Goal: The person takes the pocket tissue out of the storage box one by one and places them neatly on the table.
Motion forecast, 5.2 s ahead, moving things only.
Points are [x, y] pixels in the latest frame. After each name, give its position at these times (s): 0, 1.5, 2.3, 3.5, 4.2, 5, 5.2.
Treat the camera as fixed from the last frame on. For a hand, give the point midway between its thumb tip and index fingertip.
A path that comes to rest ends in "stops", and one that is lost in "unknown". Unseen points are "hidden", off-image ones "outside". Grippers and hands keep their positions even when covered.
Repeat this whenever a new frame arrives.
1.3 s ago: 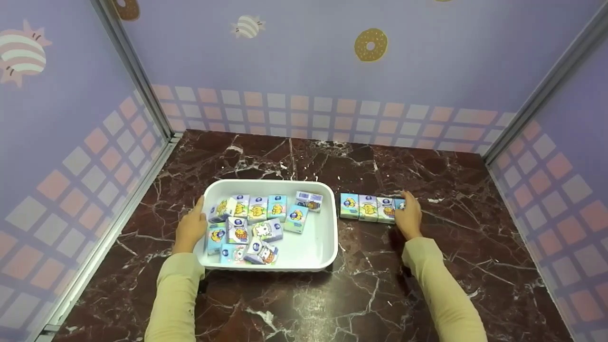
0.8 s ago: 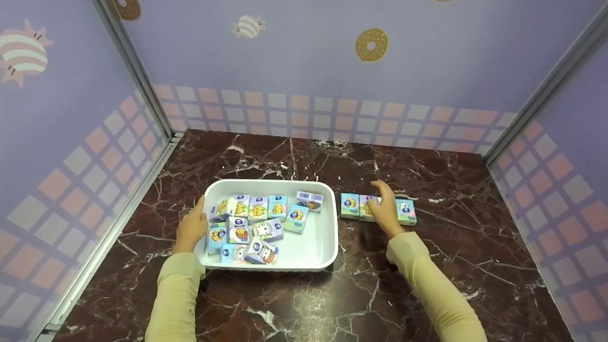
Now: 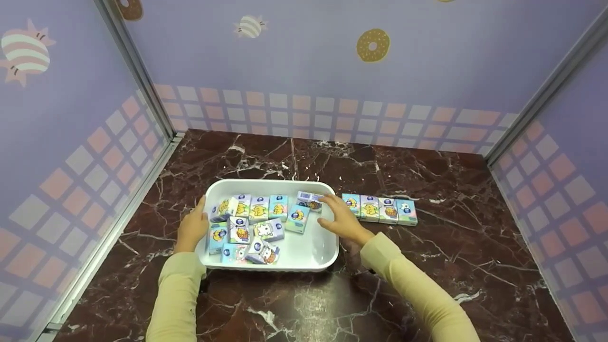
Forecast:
blue tissue pack with yellow cartoon: [297, 219] [297, 219] [298, 219] [312, 197] [349, 187] [393, 196] [403, 198]
right hand: [316, 206] [298, 219] [296, 219] [313, 193] [351, 182] [392, 192] [401, 194]

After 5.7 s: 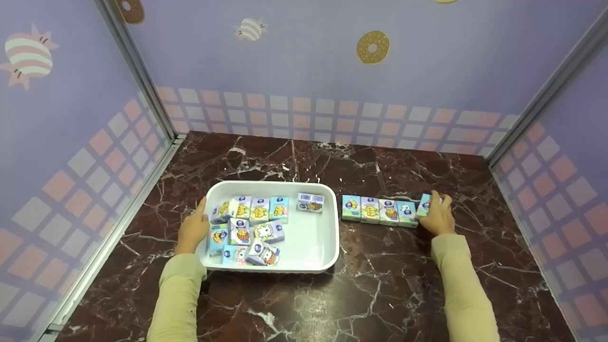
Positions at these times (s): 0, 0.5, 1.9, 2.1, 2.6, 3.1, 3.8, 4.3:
blue tissue pack with yellow cartoon: [426, 206] [430, 218] [425, 214] stops
right hand: [425, 201] [427, 212] [421, 211] [421, 211] [417, 198] [386, 183] [334, 194] [313, 207]

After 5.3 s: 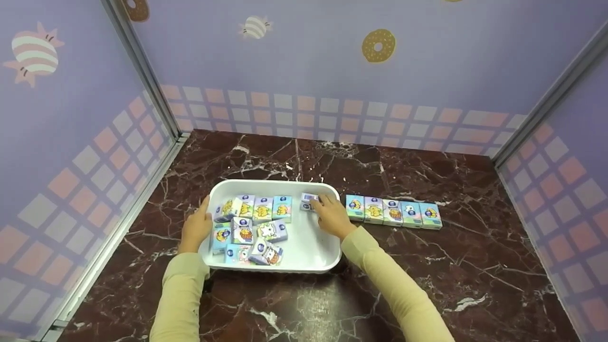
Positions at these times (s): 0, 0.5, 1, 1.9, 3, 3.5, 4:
purple tissue pack with orange cartoon: [313, 202] [313, 203] [311, 206] [334, 186] [433, 199] [448, 209] [451, 215]
right hand: [312, 204] [313, 206] [312, 203] [339, 183] [438, 197] [455, 207] [459, 217]

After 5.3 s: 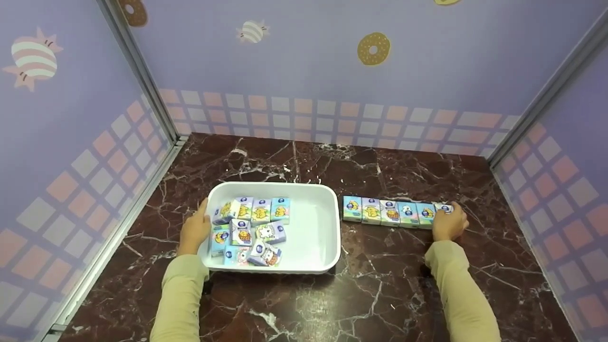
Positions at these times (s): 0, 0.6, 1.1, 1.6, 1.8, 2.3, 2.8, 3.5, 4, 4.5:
right hand: [444, 203] [402, 182] [350, 179] [307, 195] [293, 209] [275, 232] [268, 244] [268, 247] [269, 246] [273, 238]

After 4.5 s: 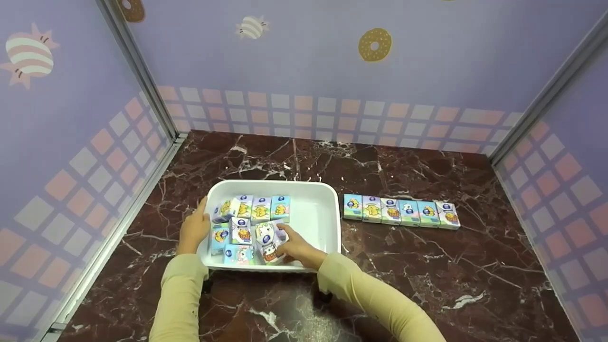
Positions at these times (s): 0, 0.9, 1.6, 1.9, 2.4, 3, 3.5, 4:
purple tissue pack with white and red cartoon: [272, 250] [303, 204] [351, 198] [354, 207] [352, 226] stops
right hand: [273, 236] [304, 197] [352, 193] [356, 202] [355, 221] [359, 224] [357, 231] [354, 231]

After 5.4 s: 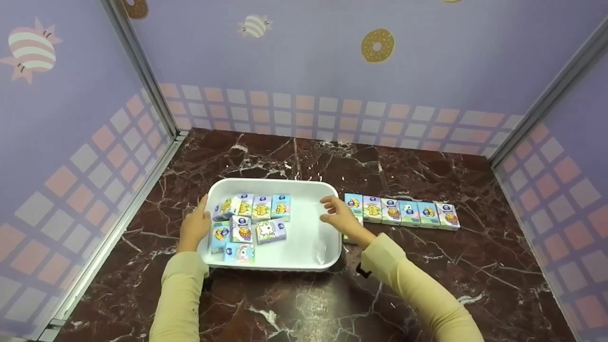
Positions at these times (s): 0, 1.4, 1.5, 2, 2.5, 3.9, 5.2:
purple and green tissue pack with white cartoon: [271, 231] [267, 231] [267, 231] [262, 232] [261, 233] [298, 217] [362, 215]
right hand: [318, 206] [276, 222] [274, 222] [274, 219] [268, 221] [302, 205] [365, 199]

